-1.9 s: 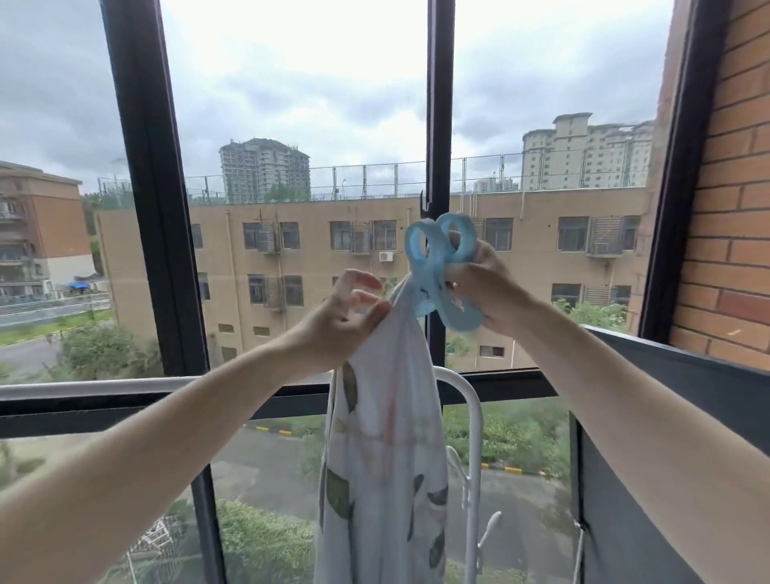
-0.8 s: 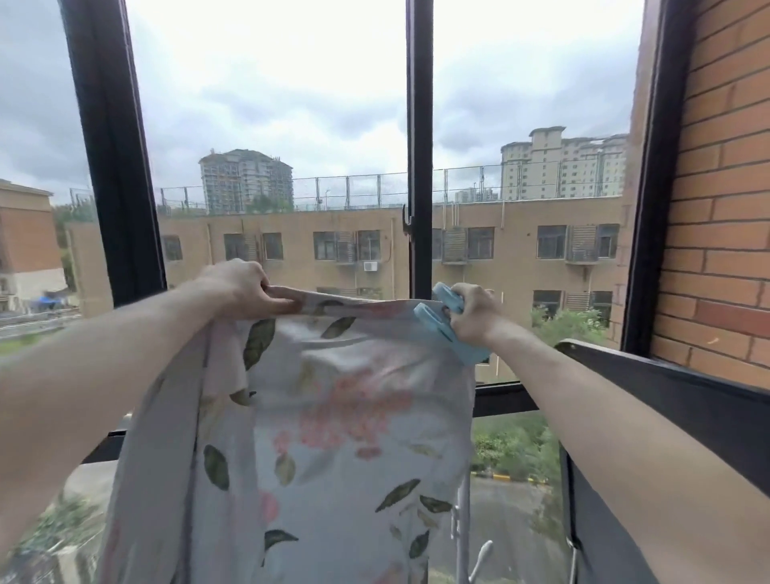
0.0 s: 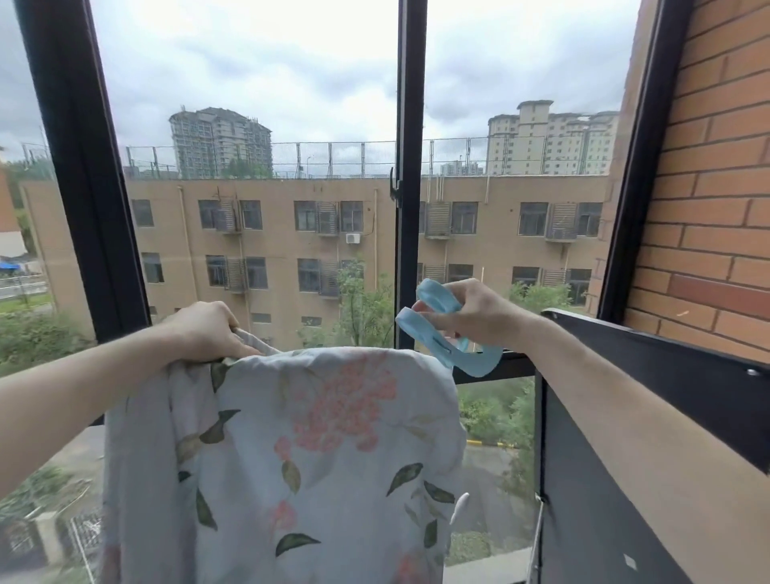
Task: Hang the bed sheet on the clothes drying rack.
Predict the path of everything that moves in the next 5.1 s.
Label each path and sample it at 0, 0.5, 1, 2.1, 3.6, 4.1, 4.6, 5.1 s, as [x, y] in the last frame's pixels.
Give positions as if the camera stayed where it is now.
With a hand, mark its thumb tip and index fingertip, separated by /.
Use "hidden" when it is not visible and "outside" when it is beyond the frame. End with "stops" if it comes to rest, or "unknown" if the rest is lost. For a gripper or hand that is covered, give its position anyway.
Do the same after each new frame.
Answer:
floral bed sheet: [289, 464] [281, 483] [326, 488] [327, 502] [326, 529] [305, 549] [228, 504] [202, 537]
large light blue clip: [448, 330] [426, 368] [423, 370] [488, 361] [472, 364] stops
left hand: [264, 356]/[238, 354] [236, 374]/[224, 378] [359, 362]/[323, 380] [368, 363]/[324, 386] [292, 515]/[275, 489] [176, 489]/[172, 515] [166, 299]/[153, 314] [58, 418]/[52, 389]
right hand: [412, 317]/[417, 323] [387, 364]/[404, 365] [375, 362]/[397, 368] [439, 356]/[504, 333] [351, 381]/[342, 366] [371, 385]/[357, 382] [250, 373]/[236, 333] [195, 353]/[240, 388]

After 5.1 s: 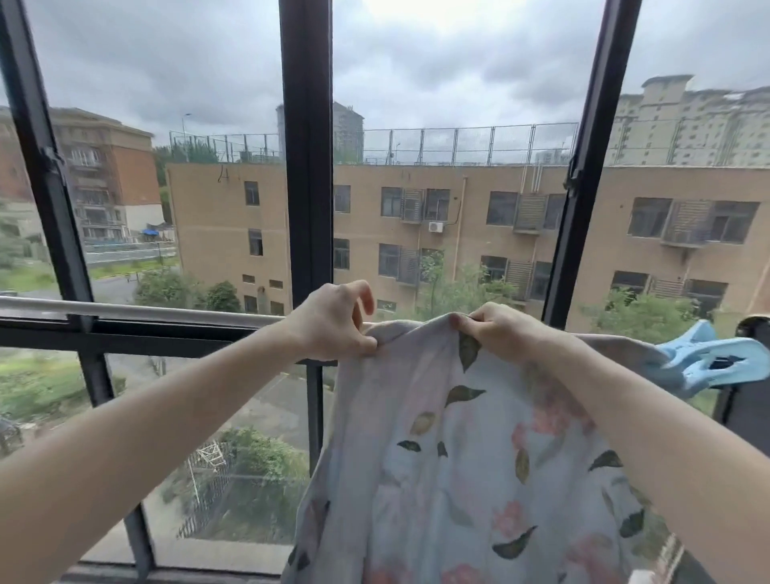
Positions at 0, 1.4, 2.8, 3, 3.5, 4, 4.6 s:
floral bed sheet: [475, 458] [316, 448] [254, 434] [270, 445] [234, 451] [153, 400] [178, 366]
left hand: [369, 347]/[365, 326] [144, 153]/[156, 160] [140, 314]/[146, 300] [144, 404]/[117, 363] [15, 383]/[36, 381] outside [107, 214]/[120, 215]
right hand: [450, 314]/[483, 347] [437, 320]/[461, 352] [248, 301]/[278, 332] [247, 303]/[274, 330] [233, 303]/[274, 335] [237, 281]/[244, 293] [239, 285]/[267, 259]

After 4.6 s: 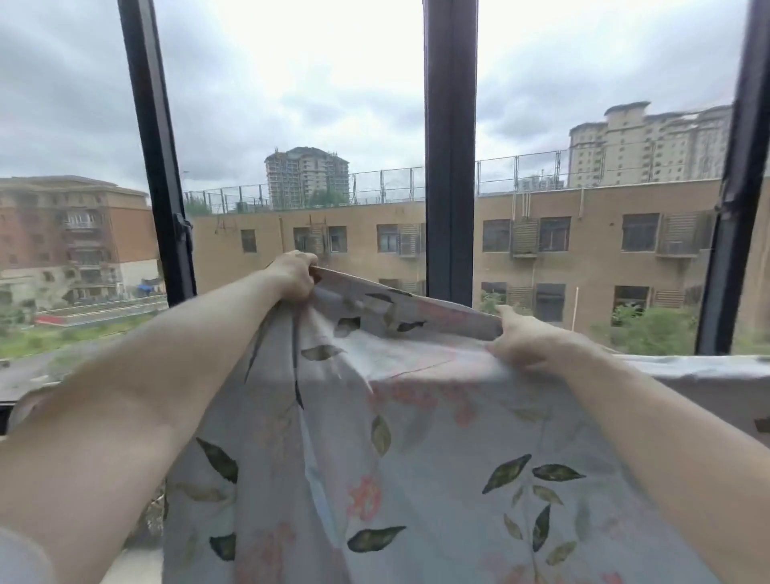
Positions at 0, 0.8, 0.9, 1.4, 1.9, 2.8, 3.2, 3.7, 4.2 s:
floral bed sheet: [421, 446] [356, 514] [365, 515] [320, 502] [239, 417] [274, 434] [240, 469] [215, 491] [125, 479]
left hand: [309, 278]/[315, 278] [213, 452]/[169, 454] [221, 481]/[198, 468] [120, 390]/[138, 404] [92, 224]/[94, 222] [214, 350]/[224, 335] [105, 378]/[100, 384] [51, 379]/[58, 386] [17, 264]/[29, 271]
right hand: [488, 345]/[496, 312] [325, 365]/[350, 389] [326, 365]/[352, 390] [310, 364]/[328, 368] [246, 291]/[270, 238] [295, 360]/[321, 338] [298, 399]/[302, 407] [184, 363]/[203, 390] [144, 388]/[160, 392]

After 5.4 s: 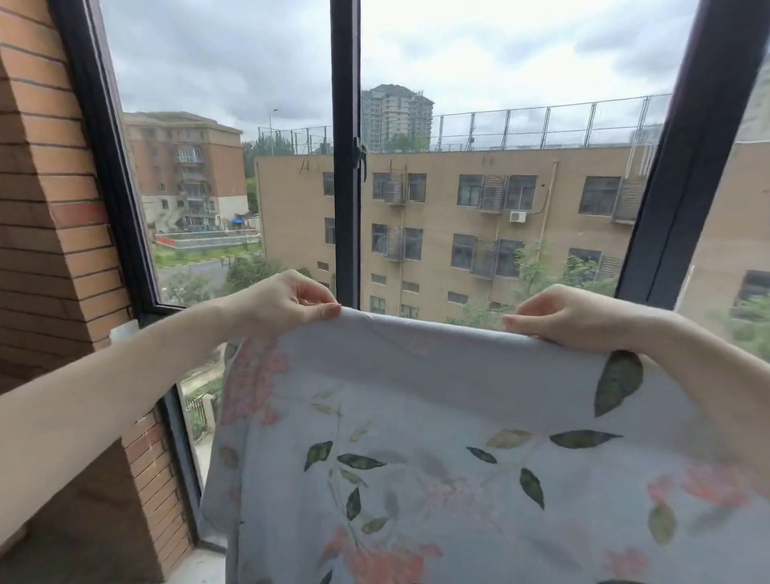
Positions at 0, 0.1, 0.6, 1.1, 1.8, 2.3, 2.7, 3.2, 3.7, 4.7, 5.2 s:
floral bed sheet: [469, 458] [472, 463] [528, 449] [542, 291] [513, 428] [561, 497] [652, 572] outside outside outside outside
left hand: [342, 305]/[337, 322] [342, 305]/[338, 320] [371, 236]/[370, 253] [421, 44]/[418, 59] [475, 282]/[461, 293] [534, 356]/[507, 356] [562, 364]/[504, 370] [642, 406]/[575, 404] [594, 365]/[583, 397] outside outside
right hand: [502, 318]/[515, 350] [542, 327]/[566, 369] [650, 240]/[664, 274] [682, 34]/[675, 62] [582, 291]/[594, 304] [676, 317]/[681, 351] outside outside outside outside unknown

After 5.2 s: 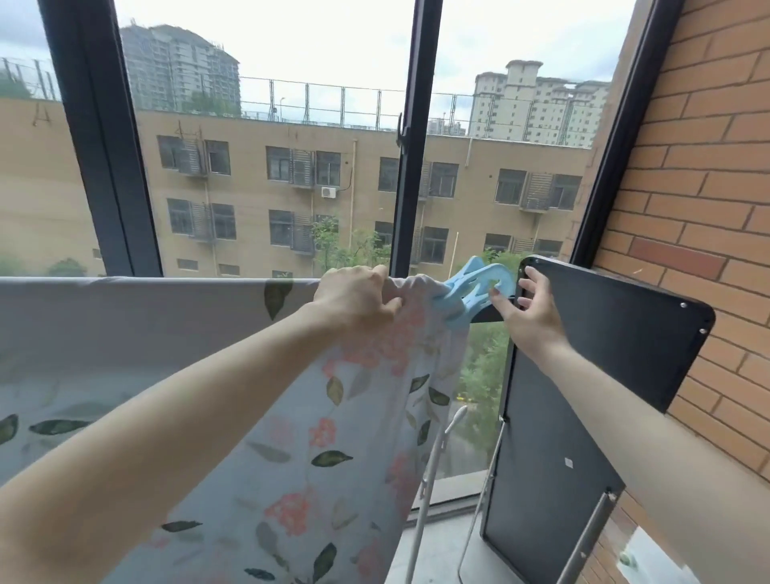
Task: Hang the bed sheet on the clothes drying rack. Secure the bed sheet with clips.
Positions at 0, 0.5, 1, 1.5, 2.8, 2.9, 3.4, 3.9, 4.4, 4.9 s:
floral bed sheet: [259, 427] [182, 486] outside outside outside outside outside outside [199, 526] [190, 497]
large light blue clip: [475, 291] [475, 291] [475, 291] [475, 291] [475, 291] [475, 291] [579, 498] [630, 365] [588, 284] [528, 245]
white metal drying rack: [427, 488] [414, 497] outside outside outside stops
left hand: [409, 291]/[381, 292] [352, 307]/[296, 312] [271, 419]/[190, 439] [266, 481]/[194, 515] [445, 497]/[391, 557] [581, 416]/[471, 544] [563, 439]/[633, 570] [614, 477]/[623, 501] [613, 420]/[603, 423] [571, 420]/[554, 400]
right hand: [475, 284]/[497, 278] [433, 356]/[427, 353] [420, 518]/[401, 505] outside outside [330, 580]/outside [376, 536]/[329, 582] [354, 481]/[361, 507] [371, 432]/[366, 477] [350, 432]/[358, 448]

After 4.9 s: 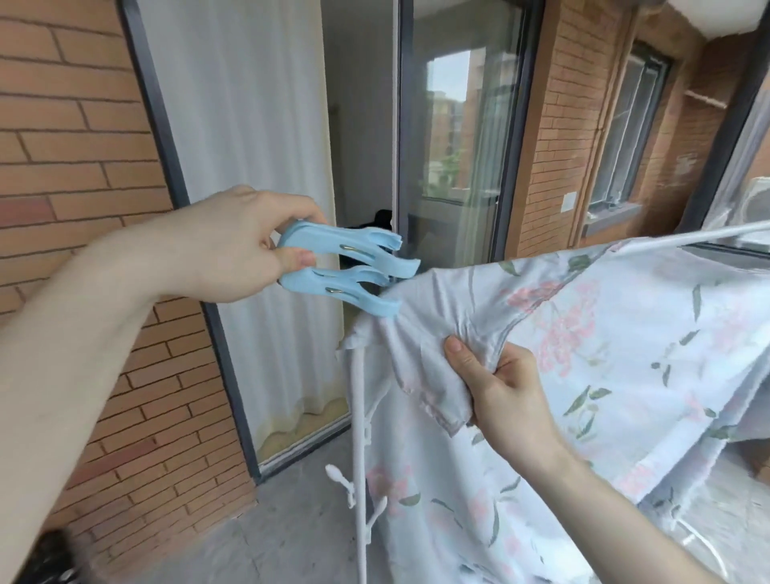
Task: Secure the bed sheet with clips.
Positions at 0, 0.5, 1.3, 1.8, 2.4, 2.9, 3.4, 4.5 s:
floral bed sheet: [547, 391] [680, 432] [603, 436] [577, 426] [551, 418] [518, 410] [520, 411] [525, 431]
large light blue clip: [346, 266] [383, 296] [388, 329] [365, 333] [276, 458] [321, 553] [338, 548] [360, 540]
left hand: [318, 255]/[329, 247] [349, 292]/[363, 277] [362, 328]/[378, 270] [333, 354]/[351, 286] [272, 502]/[240, 436] outside/[304, 554] outside/[316, 562] [376, 561]/[351, 511]
right hand: [455, 339]/[457, 380] [495, 390]/[515, 444] [462, 545]/outside [478, 564]/outside [505, 542]/[514, 581] [492, 518]/[522, 566] [516, 515]/[515, 539] [529, 519]/[566, 577]

